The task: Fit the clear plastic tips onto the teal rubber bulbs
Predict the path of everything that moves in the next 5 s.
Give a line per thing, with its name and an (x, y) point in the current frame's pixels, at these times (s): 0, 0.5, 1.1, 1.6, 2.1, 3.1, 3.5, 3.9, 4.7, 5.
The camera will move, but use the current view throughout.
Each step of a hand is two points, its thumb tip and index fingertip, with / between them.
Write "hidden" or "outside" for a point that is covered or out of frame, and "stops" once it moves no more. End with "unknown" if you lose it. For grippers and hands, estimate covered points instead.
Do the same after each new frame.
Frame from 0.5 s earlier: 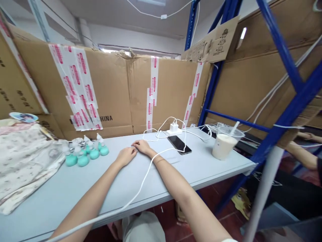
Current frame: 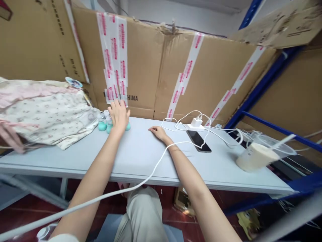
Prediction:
teal rubber bulb: (128, 126) (135, 130) (141, 129) (141, 128) (142, 131) (143, 131) (145, 129) (148, 126) (143, 128) (142, 127)
clear plastic tip: (134, 126) (143, 132) (147, 130) (146, 127) (146, 127) (147, 129) (148, 129) (151, 125) (146, 126) (146, 126)
left hand: (131, 109)/(125, 104) (140, 120)/(136, 120) (143, 130)/(144, 128) (145, 128)/(143, 126) (147, 125)/(146, 125) (145, 125)/(146, 130) (145, 127)/(145, 129) (148, 124)/(148, 126) stops
right hand: (151, 131)/(148, 131) (149, 128)/(146, 128) (147, 129)/(147, 129) (151, 124)/(150, 125) (161, 127)/(160, 124) (148, 126)/(148, 127) (149, 126)/(148, 127) (154, 121)/(152, 122) (156, 125)/(155, 126) (158, 126)/(156, 126)

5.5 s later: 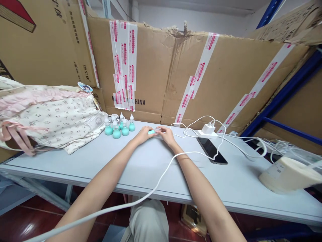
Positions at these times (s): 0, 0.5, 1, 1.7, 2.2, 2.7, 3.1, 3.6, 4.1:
teal rubber bulb: (151, 132) (152, 130) (151, 136) (149, 127) (148, 127) (151, 124) stops
clear plastic tip: (157, 132) (156, 130) (158, 124) (157, 131) (157, 131) (158, 127) (161, 127) (165, 127) (168, 127)
left hand: (156, 135)/(154, 133) (156, 130)/(155, 132) (156, 130)/(152, 134) (151, 130)/(151, 126) (150, 130)/(148, 126) (153, 127)/(151, 123) (155, 129)/(151, 123) (154, 127)/(150, 121) (153, 123)/(150, 122)
right hand: (155, 132)/(155, 129) (157, 128)/(155, 127) (160, 126)/(157, 123) (158, 130)/(156, 126) (157, 131)/(155, 128) (158, 128)/(157, 123) (164, 123)/(164, 122) (163, 129)/(162, 130) (167, 126)/(168, 125)

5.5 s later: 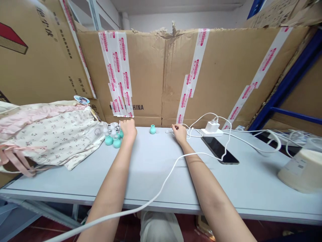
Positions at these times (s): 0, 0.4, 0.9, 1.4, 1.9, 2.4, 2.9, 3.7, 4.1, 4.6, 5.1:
teal rubber bulb with clear tip: hidden (164, 131) (166, 140) (163, 135) (160, 135) (160, 132) stops
left hand: (133, 125)/(132, 124) (164, 123)/(162, 114) (172, 135)/(167, 124) (168, 132)/(167, 133) (164, 131)/(163, 133) (165, 131)/(166, 127) (162, 130)/(162, 130) (161, 133)/(156, 134) stops
right hand: (173, 125)/(171, 128) (171, 118)/(168, 121) (165, 130)/(166, 128) (165, 130)/(166, 128) (165, 127)/(169, 125) (164, 130)/(162, 127) (163, 129)/(162, 130) (160, 132)/(160, 131) (159, 132)/(160, 130) stops

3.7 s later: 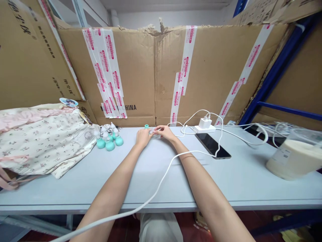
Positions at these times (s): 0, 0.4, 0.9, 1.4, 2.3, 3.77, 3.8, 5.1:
teal rubber bulb with clear tip: (150, 133) (150, 133) (150, 132) (151, 132) (143, 127) (146, 130) stops
left hand: (155, 132)/(150, 134) (154, 132)/(150, 133) (152, 131)/(149, 132) (153, 132)/(151, 132) (146, 126)/(143, 126) (149, 129)/(145, 130) stops
right hand: (153, 132)/(154, 131) (153, 131)/(154, 129) (153, 129)/(152, 129) (153, 130)/(153, 128) (162, 129)/(161, 130) (156, 131)/(155, 130) (156, 131)/(156, 130) (156, 127)/(156, 127)

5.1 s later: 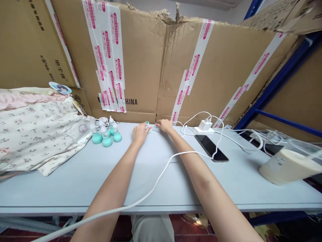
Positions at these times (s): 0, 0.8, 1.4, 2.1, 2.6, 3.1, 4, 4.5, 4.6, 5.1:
teal rubber bulb with clear tip: (147, 128) (148, 129) (142, 124) stops
left hand: (151, 127)/(147, 126) (151, 127)/(148, 125) (147, 123)/(144, 124) stops
right hand: (156, 125)/(156, 125) (161, 125)/(162, 122) (153, 129)/(155, 125) (154, 126)/(156, 126) (155, 128)/(152, 123) (154, 129)/(152, 125) (160, 130)/(160, 129) (159, 129)/(159, 130) stops

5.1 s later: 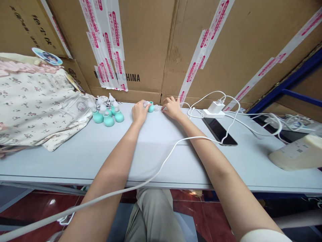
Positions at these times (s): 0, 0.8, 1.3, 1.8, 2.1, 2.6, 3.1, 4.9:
teal rubber bulb with clear tip: (145, 105) (146, 105) (147, 105) (151, 107) (158, 112) (160, 112) (156, 108) (157, 114)
left hand: (150, 104)/(147, 105) (150, 104)/(147, 105) (151, 105)/(147, 105) (154, 106)/(152, 106) (162, 111)/(160, 111) (163, 112)/(161, 112) (160, 107)/(155, 110) (162, 118)/(160, 117)
right hand: (162, 109)/(162, 110) (164, 110)/(164, 109) (163, 109)/(163, 109) (161, 100)/(160, 100) (162, 109)/(161, 109) (167, 114)/(164, 111) (170, 110)/(170, 109) (162, 114)/(157, 112)

